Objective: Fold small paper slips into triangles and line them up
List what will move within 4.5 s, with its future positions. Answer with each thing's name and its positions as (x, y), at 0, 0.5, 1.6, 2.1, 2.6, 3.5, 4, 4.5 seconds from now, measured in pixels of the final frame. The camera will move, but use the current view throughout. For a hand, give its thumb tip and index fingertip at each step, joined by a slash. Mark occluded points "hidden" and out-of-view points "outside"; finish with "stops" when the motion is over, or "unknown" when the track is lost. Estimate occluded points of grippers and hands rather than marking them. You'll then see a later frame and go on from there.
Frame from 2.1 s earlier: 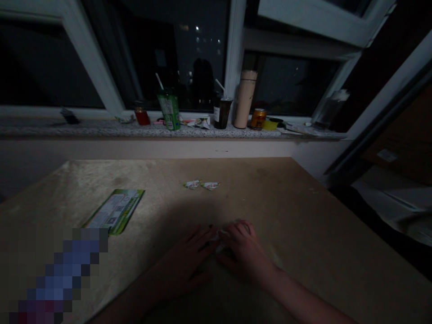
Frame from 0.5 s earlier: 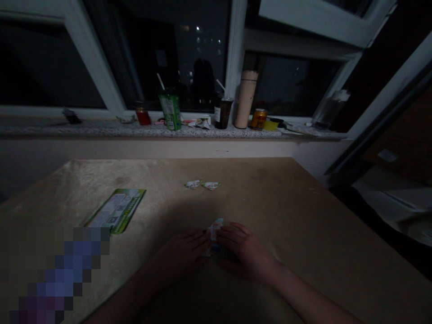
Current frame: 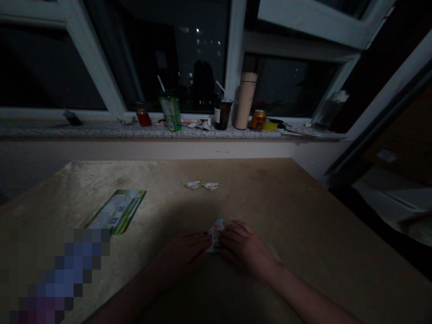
small printed paper slip: (215, 236) (213, 235) (212, 228) stops
left hand: (207, 257)/(215, 243) (201, 247)/(208, 238) (206, 234)/(202, 230) (226, 295)/(222, 248) (227, 295)/(222, 246) (222, 295)/(220, 245) (220, 285)/(218, 240) (221, 281)/(221, 238)
right hand: (222, 252)/(215, 242) (221, 247)/(215, 242) (212, 231)/(224, 233) (213, 231)/(224, 234) (213, 229)/(223, 235) (219, 228)/(225, 233) stops

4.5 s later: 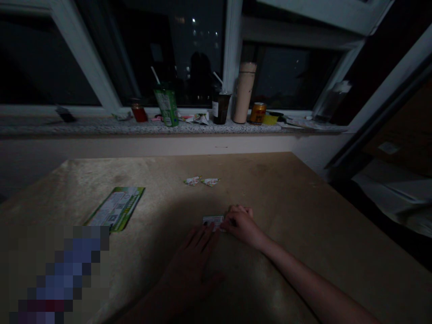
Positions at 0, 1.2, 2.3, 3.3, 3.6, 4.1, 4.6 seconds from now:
small printed paper slip: (214, 222) (216, 224) (218, 228) (217, 236) (216, 234) (214, 239) (212, 240)
left hand: (222, 275)/(221, 233) (219, 279)/(225, 234) (214, 256)/(228, 234) (214, 235)/(213, 217) (215, 234)/(218, 225) (213, 232)/(215, 228) (213, 232)/(209, 235)

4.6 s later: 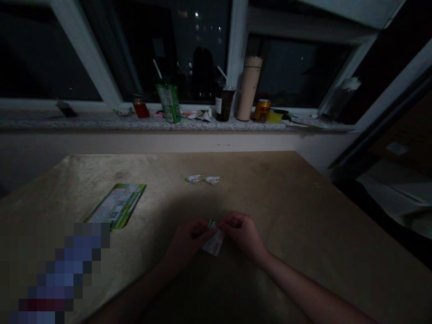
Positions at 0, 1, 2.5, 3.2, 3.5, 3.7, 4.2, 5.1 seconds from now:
small printed paper slip: (214, 238) (214, 240) (210, 230) (209, 225) (209, 225) (204, 220) (210, 226) (212, 236)
left hand: (215, 231)/(211, 234) (212, 229)/(210, 236) (208, 221)/(208, 226) (206, 218)/(207, 224) (206, 217)/(208, 224) (202, 214)/(205, 220) (207, 218)/(208, 225) (210, 224)/(212, 229)
right hand: (216, 224)/(222, 229) (215, 224)/(222, 223) (213, 228)/(215, 239) (211, 239)/(219, 251) (212, 239)/(221, 250) (222, 222)/(218, 247) (212, 236)/(220, 253) (219, 221)/(223, 238)

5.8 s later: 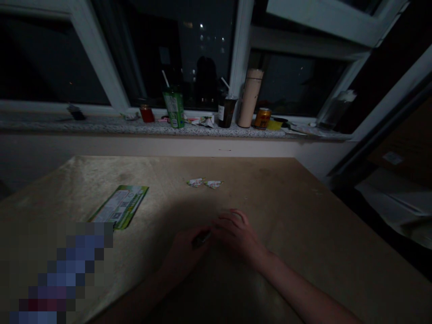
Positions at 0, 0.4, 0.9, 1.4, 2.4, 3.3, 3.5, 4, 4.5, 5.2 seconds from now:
small printed paper slip: (206, 238) (214, 241) (216, 243) (213, 234) (211, 232) (211, 224) stops
left hand: (211, 240)/(215, 233) (212, 241)/(216, 230) (210, 239)/(211, 223) (203, 232)/(207, 221) (212, 275)/(217, 235) (207, 275)/(218, 234) (207, 277)/(218, 232) (208, 273)/(218, 233) stops
right hand: (219, 235)/(210, 232) (221, 237)/(213, 235) (225, 240)/(217, 241) (228, 235)/(221, 235) (226, 243)/(220, 241) (223, 234)/(221, 234) (221, 226)/(223, 227) (216, 221)/(222, 220) (224, 220)/(228, 222) (223, 217)/(224, 217)

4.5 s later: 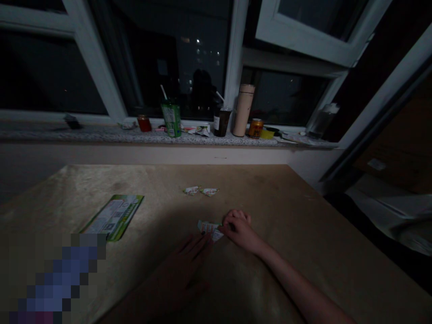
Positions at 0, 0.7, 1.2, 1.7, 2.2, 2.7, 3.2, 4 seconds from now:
left hand: (205, 285)/(216, 244) (206, 287)/(215, 243) (205, 283)/(216, 243) (208, 290)/(216, 244) (210, 293)/(216, 245) (209, 295)/(216, 243) (211, 296)/(218, 244) (204, 292)/(214, 250)
right hand: (221, 229)/(225, 230) (220, 226)/(221, 226) (219, 226)/(221, 226) (220, 226)/(221, 226) (219, 227)/(222, 228) (223, 243)/(213, 232) (226, 277)/(215, 242) (220, 270)/(212, 244)

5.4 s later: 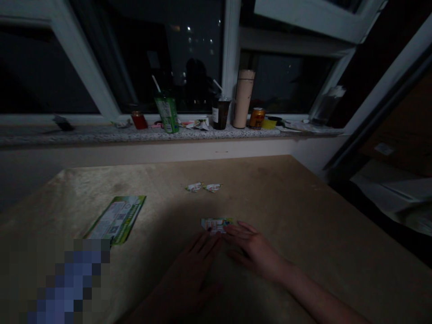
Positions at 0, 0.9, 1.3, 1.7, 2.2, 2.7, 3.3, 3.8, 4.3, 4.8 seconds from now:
right hand: (231, 256)/(220, 237) (234, 245)/(225, 231) (234, 243)/(227, 227) (234, 241)/(228, 226) (233, 228)/(229, 213) (224, 228)/(219, 219) (225, 224)/(222, 226) (225, 231)/(216, 227) (227, 250)/(217, 232) (228, 255)/(217, 234)

